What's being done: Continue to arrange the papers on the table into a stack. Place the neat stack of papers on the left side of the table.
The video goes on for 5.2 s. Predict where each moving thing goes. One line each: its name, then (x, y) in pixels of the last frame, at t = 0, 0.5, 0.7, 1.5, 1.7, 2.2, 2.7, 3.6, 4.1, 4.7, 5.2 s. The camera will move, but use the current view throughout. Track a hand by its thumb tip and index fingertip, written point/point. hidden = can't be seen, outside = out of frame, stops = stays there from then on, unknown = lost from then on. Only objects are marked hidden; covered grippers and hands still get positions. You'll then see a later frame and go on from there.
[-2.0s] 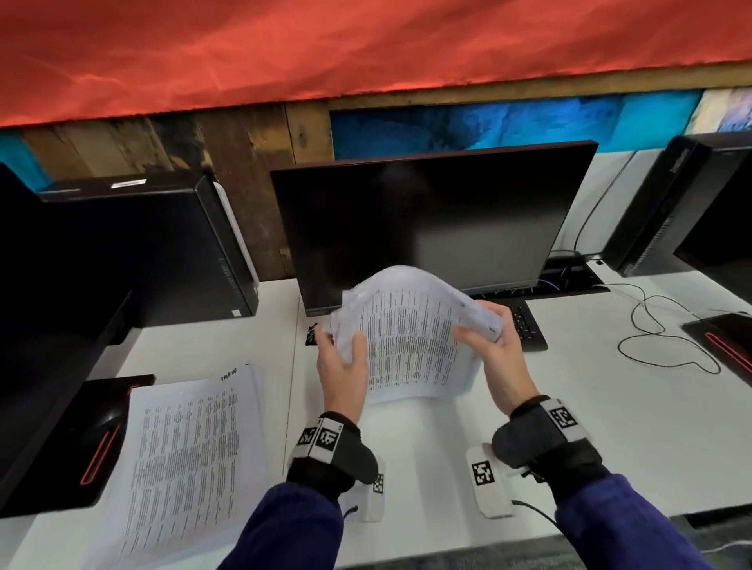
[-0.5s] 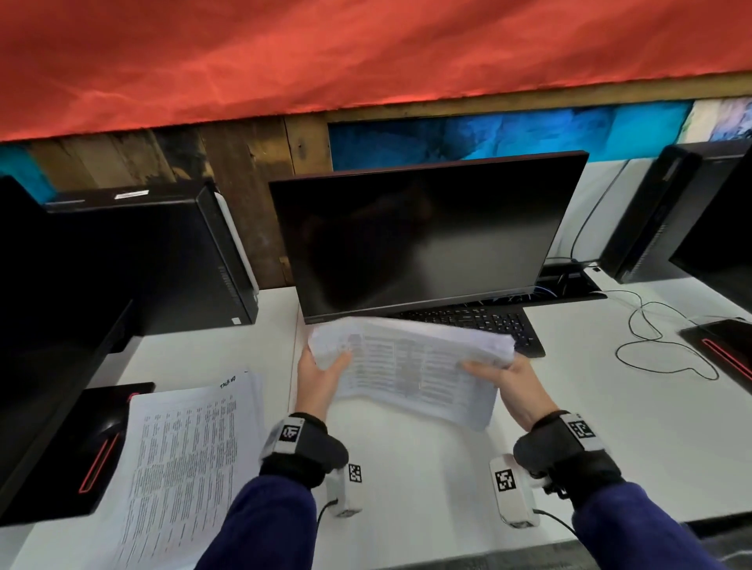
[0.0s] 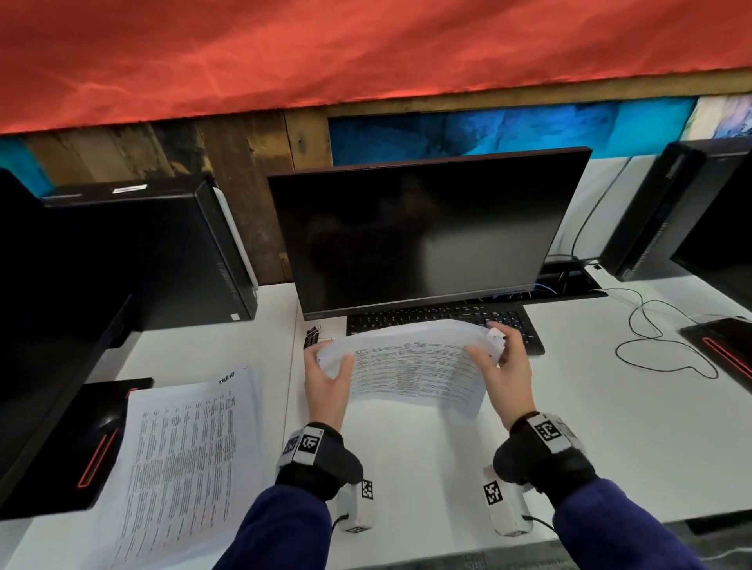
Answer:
stack of printed papers: (411, 365) (409, 367) (408, 365) (426, 347) (421, 344) (402, 351) (397, 348) (227, 431) (198, 458) (284, 447) (321, 383)
left hand: (350, 355)/(332, 342) (334, 321)/(335, 330) (332, 322)/(335, 327) (408, 323)/(422, 306) (381, 313)/(380, 295) (361, 355)/(346, 345) (360, 351)/(348, 338) (177, 472)/(175, 455) (154, 484)/(108, 493) (243, 472)/(194, 480) (279, 409)/(251, 393)
right hand: (470, 347)/(485, 325) (474, 349)/(468, 325) (471, 351)/(463, 319) (484, 378)/(529, 350) (461, 356)/(467, 337) (424, 355)/(435, 329) (451, 323)/(437, 284) (287, 437)/(281, 424) (244, 448)/(272, 421) (317, 438)/(341, 435) (376, 399)/(373, 376)

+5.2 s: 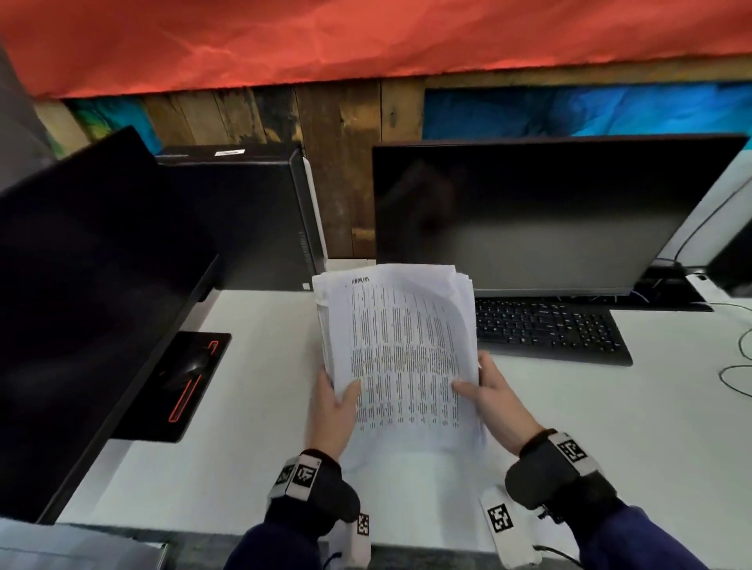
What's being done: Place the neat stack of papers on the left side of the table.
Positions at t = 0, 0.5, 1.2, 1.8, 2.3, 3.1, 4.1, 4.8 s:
stack of printed papers: (399, 361) (442, 358) (467, 347) (468, 354) (463, 354) (477, 350) (479, 356) (480, 362)
left hand: (357, 380)/(329, 360) (411, 354)/(392, 334) (429, 322)/(410, 299) (439, 342)/(415, 317) (434, 352)/(417, 337) (423, 358)/(407, 345) (433, 355)/(414, 342) (410, 304)/(412, 312)
right hand: (455, 386)/(453, 362) (478, 364)/(481, 333) (511, 318)/(515, 299) (523, 324)/(518, 296) (524, 321)/(522, 292) (489, 311)/(498, 310) (535, 353)/(538, 334) (547, 349)/(537, 320)

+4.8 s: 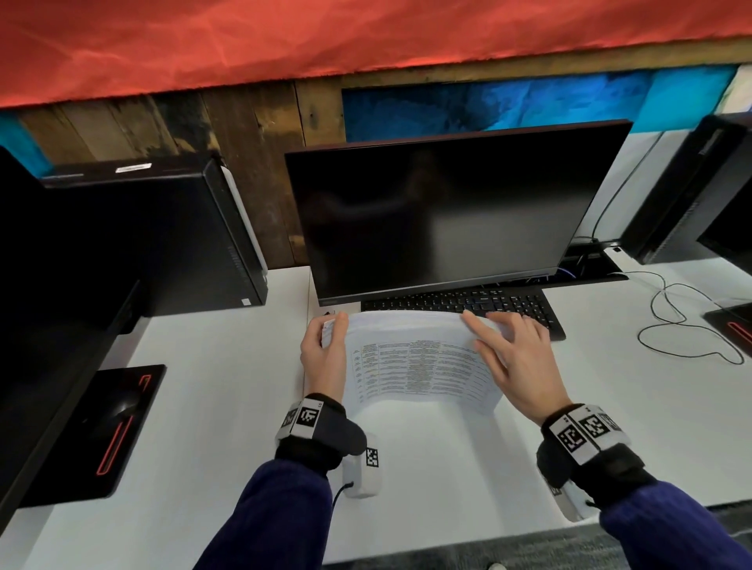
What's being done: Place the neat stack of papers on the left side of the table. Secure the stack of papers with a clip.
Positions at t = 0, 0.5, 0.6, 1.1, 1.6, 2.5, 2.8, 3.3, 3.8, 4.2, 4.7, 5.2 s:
stack of printed papers: (419, 362) (420, 362) (421, 362) (419, 366) (422, 365) (441, 376) (417, 368) (397, 404) (386, 355) (385, 358) (357, 431) (350, 426)
left hand: (345, 313)/(347, 320) (345, 309)/(353, 311) (354, 305)/(355, 313) (351, 312)/(354, 319) (445, 349)/(417, 318) (462, 356)/(447, 348) (404, 331)/(392, 322) (364, 368)/(333, 375) (366, 354)/(338, 354) (365, 378)/(350, 368) (339, 441)/(328, 441) (322, 357)/(323, 334)
right hand: (479, 340)/(469, 312) (481, 341)/(464, 314) (477, 340)/(462, 315) (478, 340)/(467, 319) (475, 342)/(464, 328) (475, 397)/(470, 374) (480, 344)/(466, 343) (425, 385)/(417, 378) (409, 388)/(411, 352) (410, 376)/(408, 356) (372, 431)/(379, 422) (366, 422)/(369, 415)

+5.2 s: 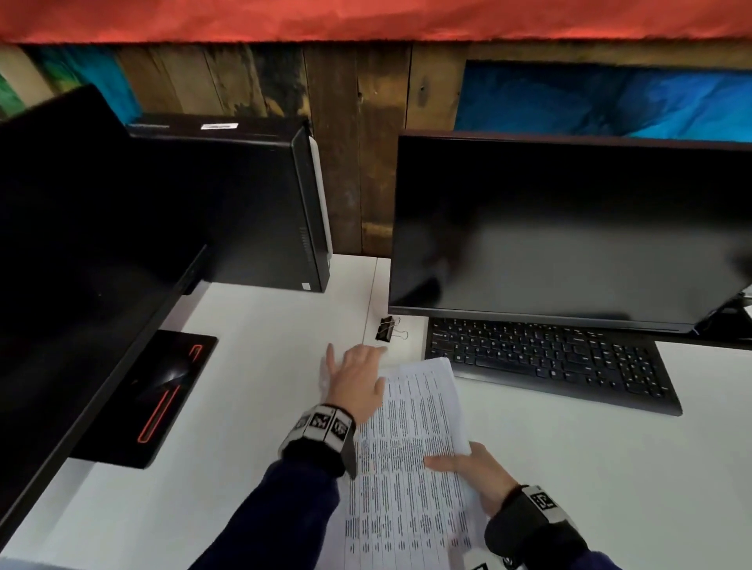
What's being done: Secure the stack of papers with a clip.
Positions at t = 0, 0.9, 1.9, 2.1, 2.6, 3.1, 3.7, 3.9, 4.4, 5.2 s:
stack of printed papers: (402, 462) (390, 460) (387, 451) (386, 452) (386, 451) (386, 452) (386, 453) (388, 454) stops
black binder clip: (385, 329) (385, 329) (361, 344) (387, 386) (396, 399) (403, 409) (394, 401) (405, 406) (405, 414) (391, 350)
left hand: (381, 373)/(386, 346) (366, 374)/(367, 372) stops
right hand: (422, 465)/(424, 452) (417, 332)/(421, 335) (379, 347)/(382, 356) (394, 370)/(403, 379) (410, 389)/(394, 384) (402, 386)/(393, 387) (390, 373)/(387, 379) (395, 383)/(394, 379) (392, 398)/(401, 383) (396, 339)/(396, 335)

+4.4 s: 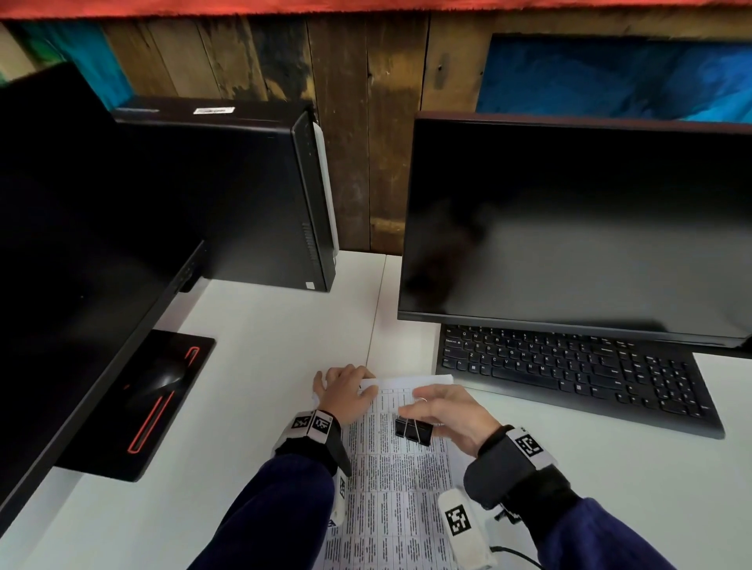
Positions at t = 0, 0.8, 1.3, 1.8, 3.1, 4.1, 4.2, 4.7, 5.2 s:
stack of printed papers: (395, 470) (401, 474) (395, 472) (399, 471) (394, 473) (393, 472) (388, 475) (344, 429) (364, 406)
black binder clip: (414, 430) (400, 360) (378, 369) (389, 371) (385, 386) (390, 383) (390, 383) (346, 351) (370, 333)
left hand: (372, 383)/(372, 379) (374, 385)/(375, 380) (378, 385)/(373, 384) (366, 383)/(369, 374) (366, 382)/(371, 362) (322, 411)/(308, 401) (317, 429)/(301, 435) (271, 435)/(268, 442) (291, 427)/(296, 413)
right hand: (400, 414)/(410, 395) (406, 349)/(406, 344) (383, 348)/(382, 348) (393, 346)/(387, 349) (387, 417)/(392, 384) (459, 453)/(476, 424) (453, 486)/(463, 468) (387, 438)/(423, 416) (395, 432)/(437, 412)

